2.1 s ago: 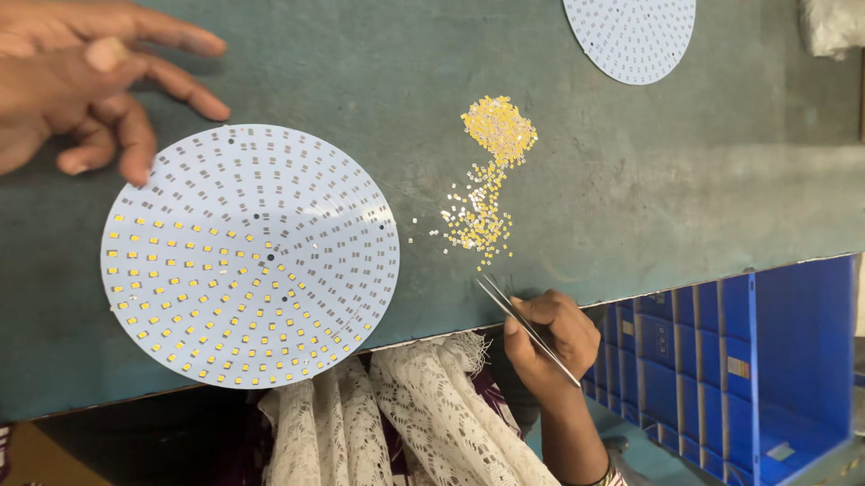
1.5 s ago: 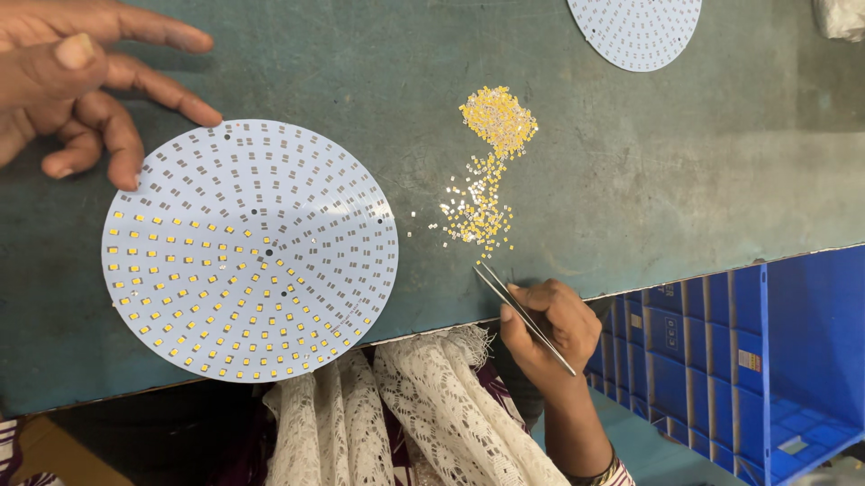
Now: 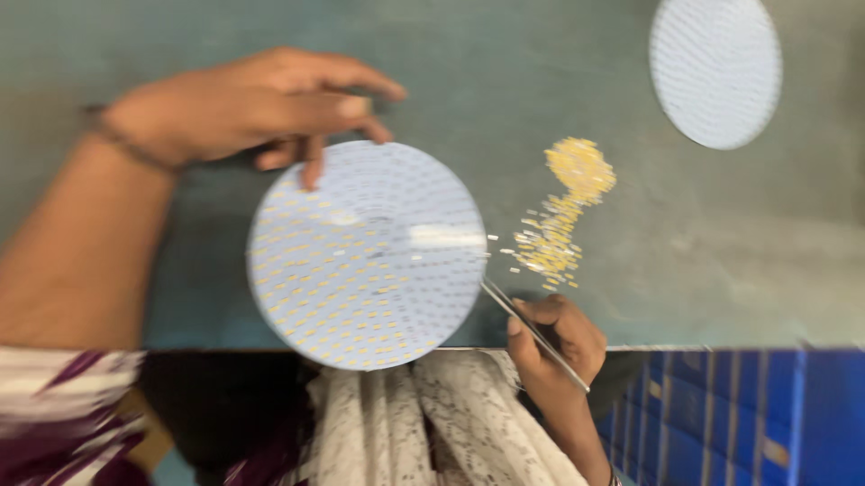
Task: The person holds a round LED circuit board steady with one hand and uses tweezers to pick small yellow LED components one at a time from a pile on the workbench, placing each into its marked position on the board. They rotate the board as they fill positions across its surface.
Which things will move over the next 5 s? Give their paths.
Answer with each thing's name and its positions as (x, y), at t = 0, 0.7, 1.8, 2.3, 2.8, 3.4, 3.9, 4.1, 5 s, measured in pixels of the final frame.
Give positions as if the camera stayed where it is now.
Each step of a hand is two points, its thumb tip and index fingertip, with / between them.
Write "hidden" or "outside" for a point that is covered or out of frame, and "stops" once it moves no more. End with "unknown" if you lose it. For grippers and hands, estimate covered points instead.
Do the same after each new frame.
round LED circuit board, partly filled: (368, 255) (333, 254) (385, 250) (390, 250) (373, 254) (340, 254) (340, 254) (345, 254) (383, 252)
metal tweezers: (537, 336) (569, 362) (525, 296) (500, 296) (586, 310) (591, 338) (591, 341) (594, 337) (503, 289)
left hand: (354, 114)/(394, 99) (307, 103)/(346, 95) (390, 119)/(411, 95) (405, 111)/(421, 100) (380, 123)/(408, 97) (320, 108)/(358, 98) (322, 107)/(358, 97) (328, 114)/(364, 98) (390, 121)/(409, 97)
right hand: (513, 314)/(526, 316) (547, 340)/(564, 340) (501, 293)/(506, 280) (472, 287)/(481, 278) (565, 291)/(571, 290) (566, 322)/(578, 319) (565, 323)/(580, 321) (570, 321)/(582, 320) (476, 291)/(482, 276)

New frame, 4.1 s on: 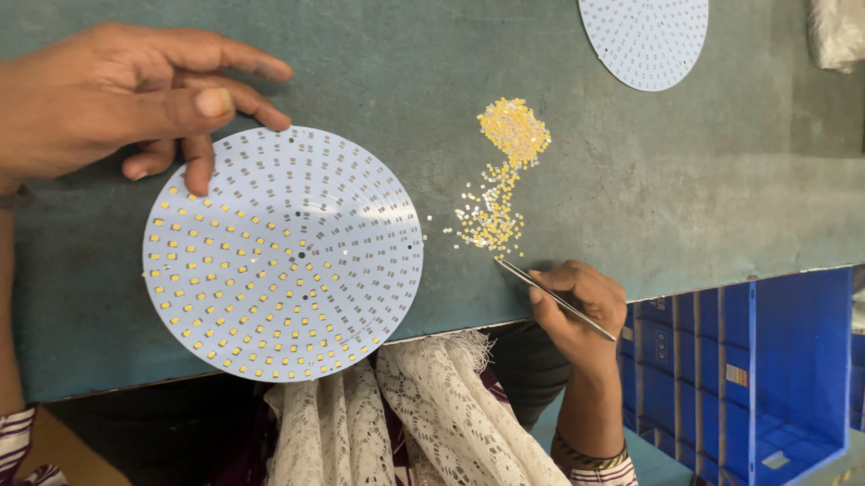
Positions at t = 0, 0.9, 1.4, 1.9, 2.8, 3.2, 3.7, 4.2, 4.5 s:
round LED circuit board, partly filled: (283, 254) (320, 247) (309, 253) (280, 255) (285, 254) (306, 250) (317, 248) (292, 258) (272, 260)
metal tweezers: (557, 300) (459, 266) (542, 279) (563, 298) (558, 302) (549, 303) (483, 272) (589, 282) (582, 296)
left hand: (229, 100)/(276, 77) (295, 102)/(323, 71) (277, 107)/(316, 76) (224, 101)/(275, 80) (233, 103)/(279, 80) (267, 105)/(309, 74) (299, 106)/(328, 73) (255, 118)/(298, 82) (215, 118)/(262, 82)
right hand: (533, 287)/(544, 285) (432, 272)/(437, 255) (512, 270)/(521, 262) (539, 286)/(549, 281) (532, 291)/(548, 291) (515, 291)/(525, 287) (452, 274)/(463, 263) (559, 270)/(567, 267) (559, 285)/(569, 284)

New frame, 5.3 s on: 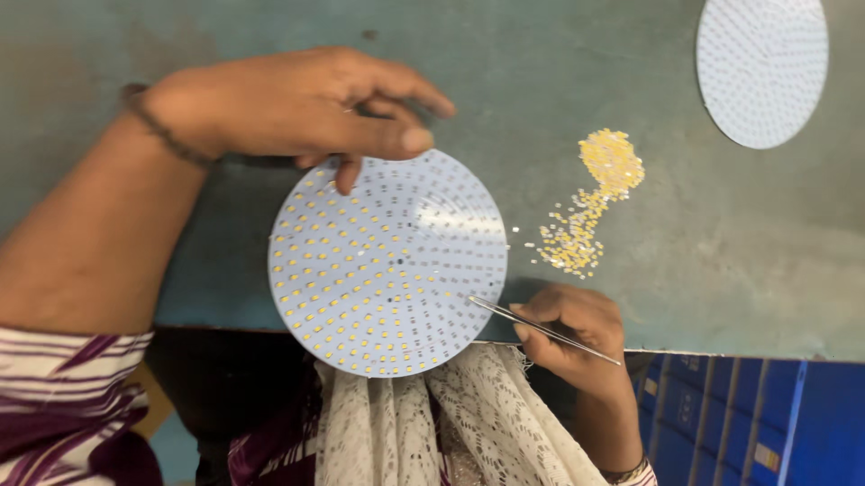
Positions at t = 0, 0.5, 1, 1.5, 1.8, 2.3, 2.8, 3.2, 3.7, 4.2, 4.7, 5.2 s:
round LED circuit board, partly filled: (388, 261) (393, 259) (356, 261) (353, 260) (368, 260) (384, 261) (354, 260) (337, 261) (383, 264) (378, 263) (365, 265) (364, 265)
metal tweezers: (546, 331) (527, 309) (623, 332) (610, 327) (596, 336) (538, 308) (645, 325) (617, 328) (539, 323) (552, 320) (585, 335) (571, 333)
left hand: (413, 147)/(439, 114) (432, 149)/(452, 114) (370, 146)/(408, 112) (364, 141)/(399, 109) (384, 147)/(418, 111) (410, 142)/(430, 112) (357, 147)/(399, 111) (330, 150)/(375, 111) (407, 155)/(434, 118) (406, 156)/(432, 119) (389, 162)/(414, 116) (381, 160)/(411, 117)
right hand: (519, 321)/(536, 318) (501, 307)/(516, 299) (600, 317)/(612, 315) (585, 313)/(598, 310) (565, 318)/(579, 318) (510, 307)/(518, 296) (613, 303)/(622, 302) (593, 314)/(608, 320) (518, 316)/(532, 313) (530, 298)/(540, 295) (560, 312)/(575, 316) (542, 315)/(562, 320)

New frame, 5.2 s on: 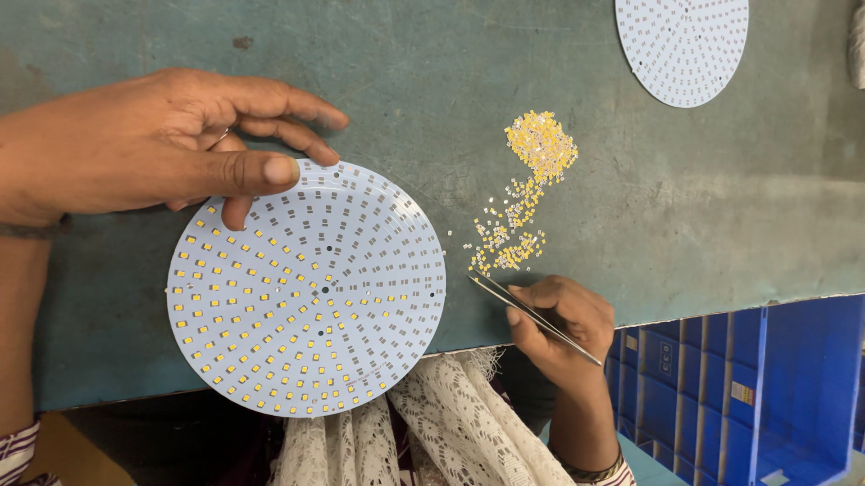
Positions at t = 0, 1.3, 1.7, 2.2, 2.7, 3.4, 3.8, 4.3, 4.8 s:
round LED circuit board, partly filled: (305, 289) (322, 286) (327, 284) (316, 287) (316, 287) (318, 287) (320, 288) stops
metal tweezers: (537, 319) (543, 311) (521, 295) (567, 294) (556, 290) (552, 299) (535, 303) (519, 301) (517, 303)
left hand: (301, 176)/(333, 120) (331, 171)/(359, 120) (338, 165)/(363, 112) (328, 174)/(352, 119) (331, 175)/(350, 113) (327, 171)/(353, 120) (332, 170)/(354, 119) (337, 176)/(363, 120) (340, 175)/(360, 118)
right hand: (507, 304)/(527, 306) (509, 299)/(525, 297) (494, 299)/(502, 285) (532, 281)/(544, 276) (525, 281)/(544, 281) (519, 293)/(534, 291) (504, 304)/(518, 294) (489, 303)/(503, 291) (488, 306)/(500, 293)

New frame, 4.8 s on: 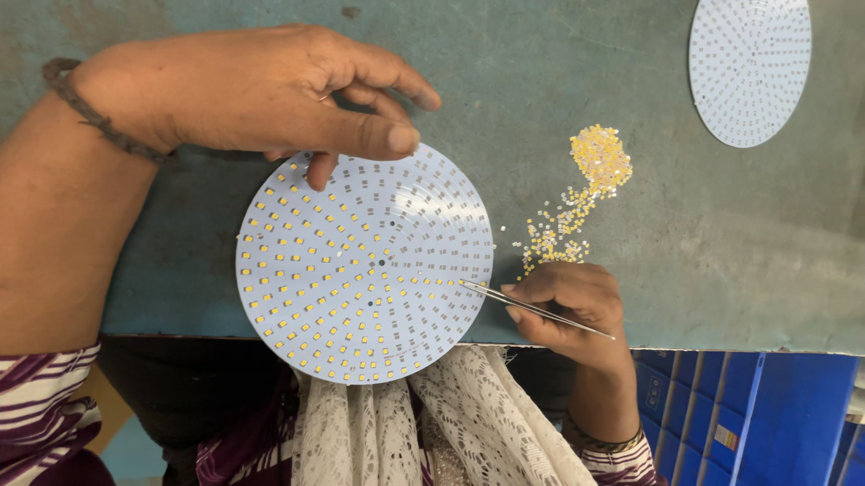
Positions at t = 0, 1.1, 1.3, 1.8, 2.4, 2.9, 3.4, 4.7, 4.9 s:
round LED circuit board, partly filled: (365, 262) (346, 262) (345, 262) (362, 261) (356, 261) (352, 262) (357, 262) (354, 260) (364, 260)
metal tweezers: (538, 311) (579, 303) (581, 302) (552, 325) (586, 314) (567, 304) (573, 312) (580, 308) (548, 329)
left hand: (404, 156)/(420, 106) (390, 159)/(393, 108) (389, 156)/(391, 107) (398, 151)/(421, 106) (393, 151)/(414, 107) (387, 153)/(409, 104) (394, 152)/(415, 107) (389, 151)/(413, 105) (400, 151)/(424, 105)
right hand: (509, 309)/(523, 298) (551, 289)/(564, 288) (552, 287)/(566, 288) (526, 313)/(543, 314) (549, 300)/(564, 300) (538, 291)/(555, 287) (539, 297)/(555, 297) (551, 291)/(565, 292) (517, 312)/(533, 313)

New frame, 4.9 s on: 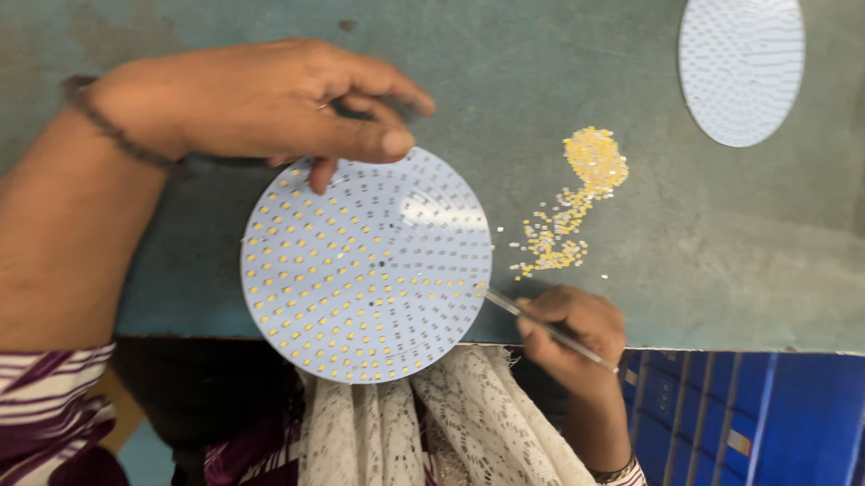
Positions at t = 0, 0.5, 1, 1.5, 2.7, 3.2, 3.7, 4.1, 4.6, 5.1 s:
metal tweezers: (550, 331) (516, 340) (570, 330) (568, 331) (574, 318) (576, 332) (544, 346) (546, 347) (573, 328) (545, 347)
left hand: (399, 156)/(423, 112) (400, 157)/(422, 112) (380, 154)/(402, 109) (388, 151)/(408, 107) (379, 154)/(397, 109) (372, 153)/(396, 110) (386, 153)/(411, 109) (382, 152)/(405, 108) (369, 155)/(396, 110) (388, 151)/(411, 110)
right hand: (519, 314)/(535, 315) (486, 327)/(506, 328) (546, 316)/(559, 314) (536, 314)/(554, 319) (547, 305)/(563, 304) (547, 322)/(564, 320) (514, 334)/(540, 339) (519, 335)/(540, 334) (546, 312)/(563, 314) (516, 334)/(536, 334)

